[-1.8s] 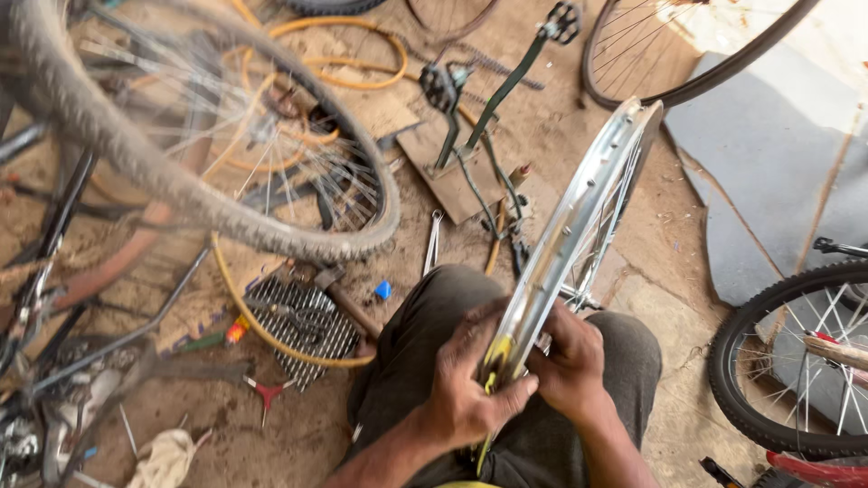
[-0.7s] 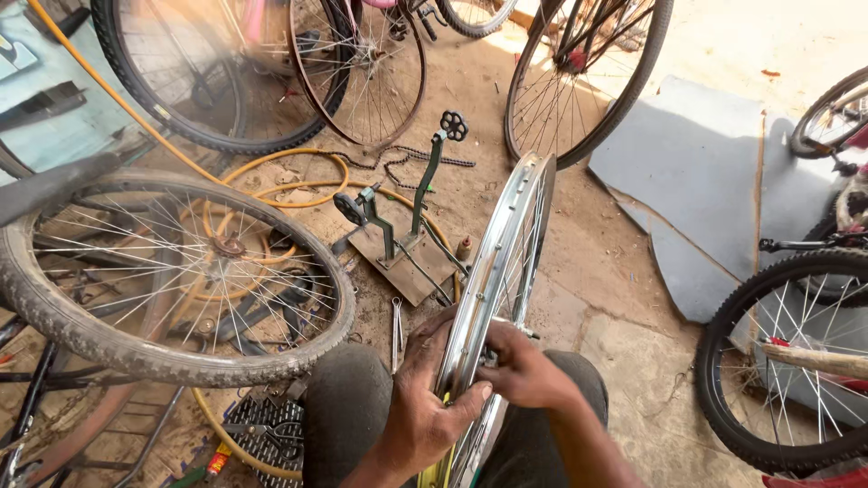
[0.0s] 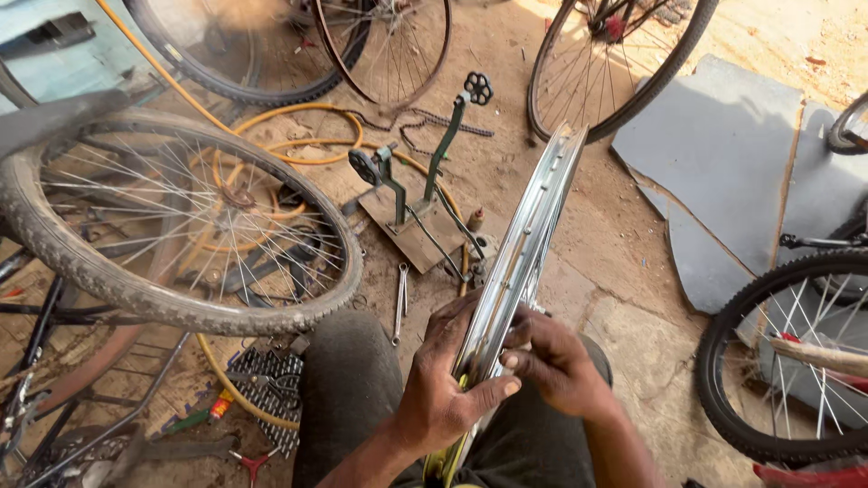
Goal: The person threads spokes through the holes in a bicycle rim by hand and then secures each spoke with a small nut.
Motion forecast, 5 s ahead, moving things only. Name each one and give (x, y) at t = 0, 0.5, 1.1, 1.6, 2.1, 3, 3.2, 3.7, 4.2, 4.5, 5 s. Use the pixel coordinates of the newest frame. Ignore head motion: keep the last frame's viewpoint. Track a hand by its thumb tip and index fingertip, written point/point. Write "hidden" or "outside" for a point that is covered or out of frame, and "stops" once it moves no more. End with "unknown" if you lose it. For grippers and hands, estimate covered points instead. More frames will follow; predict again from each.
left hand: (514, 385)/(492, 296) (522, 389)/(490, 296) (525, 401)/(493, 300) (533, 400)/(488, 300) (537, 380)/(506, 292) (536, 393)/(484, 289) (524, 386)/(485, 291) (528, 396)/(481, 293) (517, 392)/(470, 288) stops
right hand: (500, 359)/(498, 359) (511, 318)/(492, 317) (472, 355)/(499, 351) (514, 349)/(522, 338) (519, 342)/(503, 337) (481, 330)/(499, 330) (480, 342)/(495, 342) (504, 358)/(473, 326) (479, 322)/(499, 339) (465, 332)/(466, 327) (484, 333)/(466, 308)

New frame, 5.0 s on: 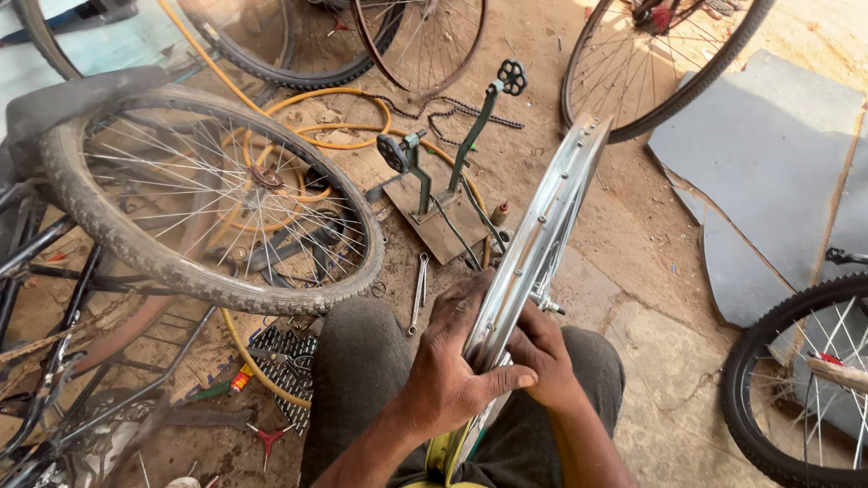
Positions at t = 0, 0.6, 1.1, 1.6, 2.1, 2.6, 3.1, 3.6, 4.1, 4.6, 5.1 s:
silver spoked bicycle rim: (521, 287) (533, 291) (526, 288) (532, 300) (507, 305) (512, 310) (522, 306) (492, 297) (477, 296) stops
small metal spoke wrench: hidden hidden hidden hidden hidden (527, 346) (502, 331) (445, 326) (430, 335) stops
left hand: (536, 382)/(491, 273) (539, 389)/(507, 282) (533, 378)/(500, 275) (531, 396)/(501, 287) (513, 332)/(494, 267) (489, 376)/(480, 307) (472, 402)/(450, 341) (415, 324)/(426, 297) (407, 316)/(419, 289) (404, 314)/(422, 305) (403, 312)/(418, 289)
right hand: (504, 325)/(487, 298) (502, 311)/(507, 317) (503, 334)/(498, 293) (486, 323)/(496, 317) (490, 340)/(501, 319) (535, 353)/(533, 342) (487, 325)/(491, 313) (441, 330)/(434, 317) (428, 345)/(418, 330) (418, 351)/(406, 334) (407, 316)/(412, 305)

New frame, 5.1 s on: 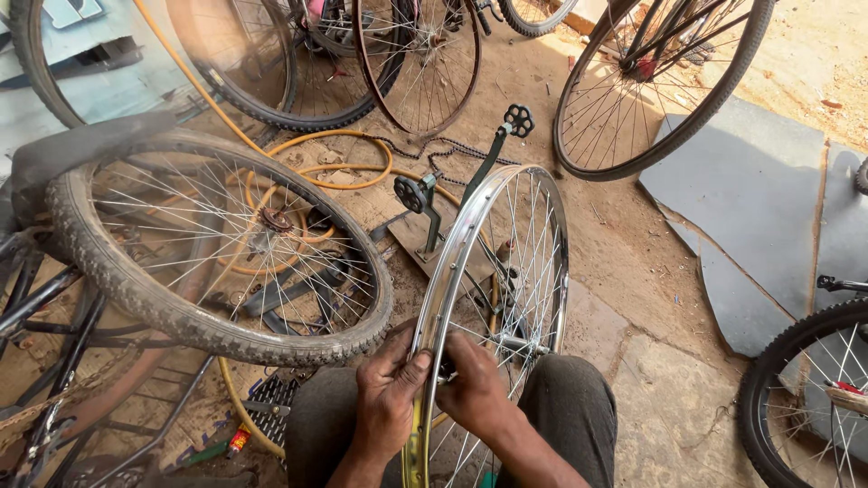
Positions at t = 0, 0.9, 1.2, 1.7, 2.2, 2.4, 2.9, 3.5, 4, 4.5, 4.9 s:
silver spoked bicycle rim: (494, 336) (484, 335) (485, 335) (489, 335) (494, 340) (497, 341) (486, 344) (468, 325) (476, 328) stops
small metal spoke wrench: (446, 370) (431, 367) (428, 367) (429, 363) (433, 371) hidden hidden hidden hidden hidden hidden
left hand: (422, 357)/(435, 330) (398, 358)/(386, 323) (409, 398)/(392, 359) (420, 408)/(406, 369) (404, 390)/(396, 361) (408, 387)/(416, 345) (448, 426)/(414, 334) (451, 431)/(420, 319) (456, 423)/(439, 319) (437, 407)/(436, 322) (380, 372)/(440, 320)
right hand: (421, 358)/(425, 346) (428, 389)/(427, 381) (426, 387)/(426, 377) (427, 385)/(427, 374) (436, 386)/(431, 380) (430, 387)/(431, 377) (432, 385)/(424, 374) (432, 358)/(456, 354) (458, 363)/(461, 330) (489, 364)/(471, 356) (449, 350)/(468, 356)

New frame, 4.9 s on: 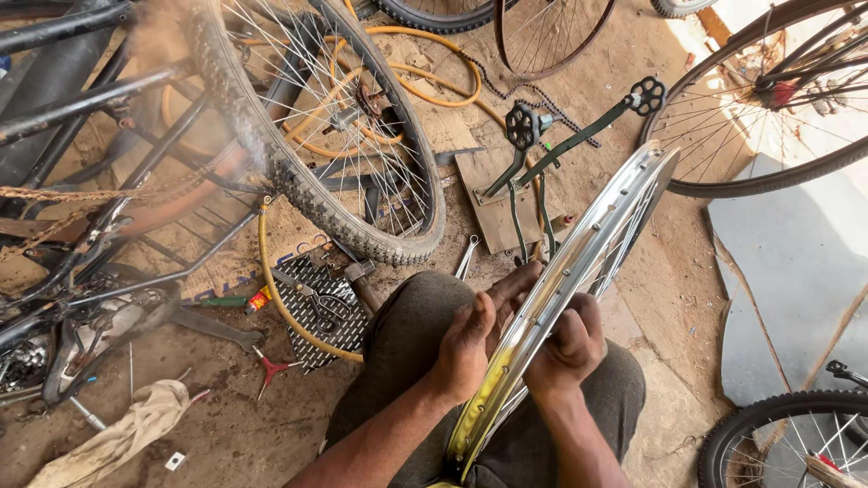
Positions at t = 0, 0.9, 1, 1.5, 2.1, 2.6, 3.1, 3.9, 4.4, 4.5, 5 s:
small metal spoke wrench: hidden hidden hidden hidden hidden hidden (559, 328) (543, 346) (533, 356) (528, 361) (537, 361)
left hand: (473, 294)/(535, 271) (480, 306)/(530, 262) (485, 305)/(529, 263) (481, 289)/(529, 263) (481, 290)/(527, 263) (522, 307)/(544, 275) (505, 293)/(544, 287) (487, 287)/(533, 279) (477, 312)/(533, 281) (479, 324)/(536, 283) (475, 311)/(538, 281)
right hand: (522, 304)/(541, 316) (519, 296)/(527, 303) (521, 307)/(531, 298) (546, 316)/(540, 302) (525, 298)/(543, 314) (550, 309)/(549, 297) (557, 333)/(559, 325) (492, 353)/(511, 360) (509, 376)/(509, 345) (514, 345)/(518, 321) (525, 390)/(501, 326)

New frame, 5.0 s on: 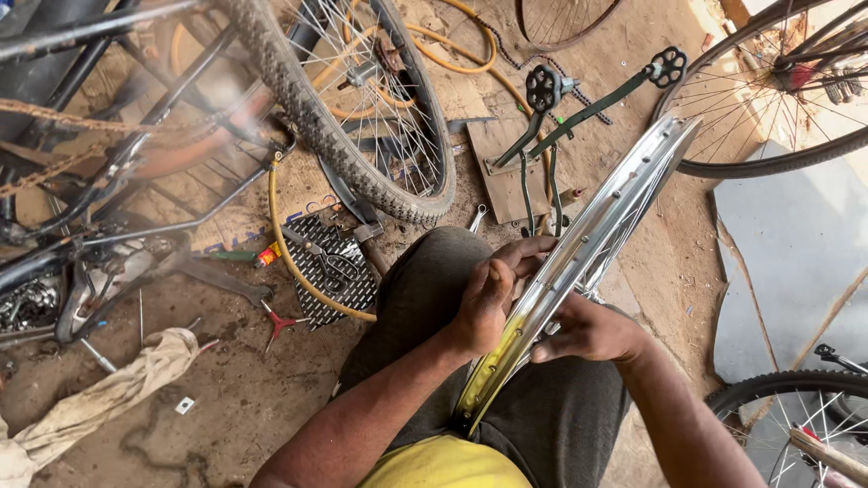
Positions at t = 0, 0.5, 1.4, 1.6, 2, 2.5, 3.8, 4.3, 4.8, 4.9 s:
small metal spoke wrench: (549, 328) (547, 336) (553, 323) (555, 320) (557, 314) hidden hidden (520, 309) (534, 301) (537, 307)
left hand: (496, 270)/(555, 245) (512, 273)/(558, 246) (521, 297)/(534, 266) (517, 292)/(525, 259) (527, 287)/(543, 254) (533, 289)/(553, 268) (519, 293)/(543, 264) (506, 296)/(526, 268) (514, 294)/(534, 273) (513, 295)/(535, 273)
right hand: (537, 355)/(514, 295) (519, 342)/(523, 315) (542, 292)/(530, 282) (526, 305)/(539, 280) (546, 287)/(555, 298) (540, 317)/(541, 297) (529, 323)/(535, 290) (508, 306)/(506, 294) (530, 309)/(522, 296) (526, 316)/(526, 304)

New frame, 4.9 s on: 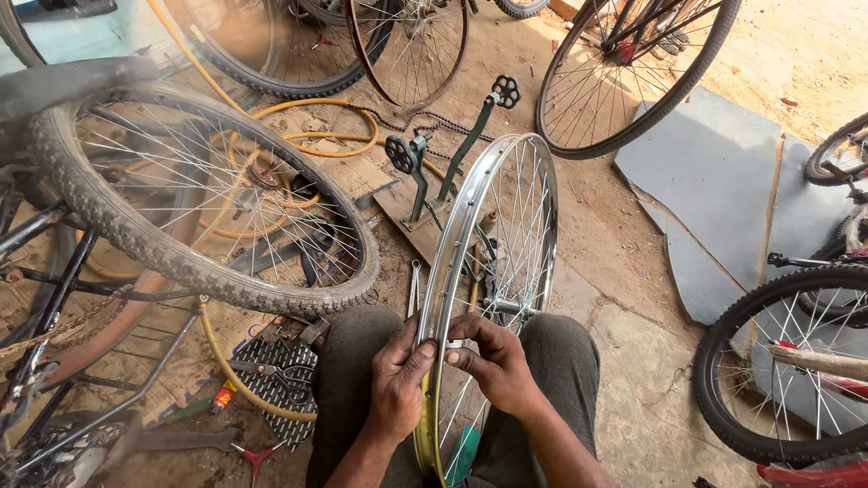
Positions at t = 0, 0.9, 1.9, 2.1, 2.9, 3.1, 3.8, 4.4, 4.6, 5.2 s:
silver spoked bicycle rim: (491, 302) (493, 301) (497, 299) (507, 294) (514, 278) (516, 273) (497, 292) (475, 300) (462, 308) (468, 305)
left hand: (426, 345)/(440, 316) (427, 326)/(444, 306) (426, 334)/(433, 299) (418, 332)/(420, 300) unknown
right hand: (448, 358)/(446, 345) (452, 341)/(441, 327) (448, 345)/(439, 338) (448, 352)/(424, 328) unknown

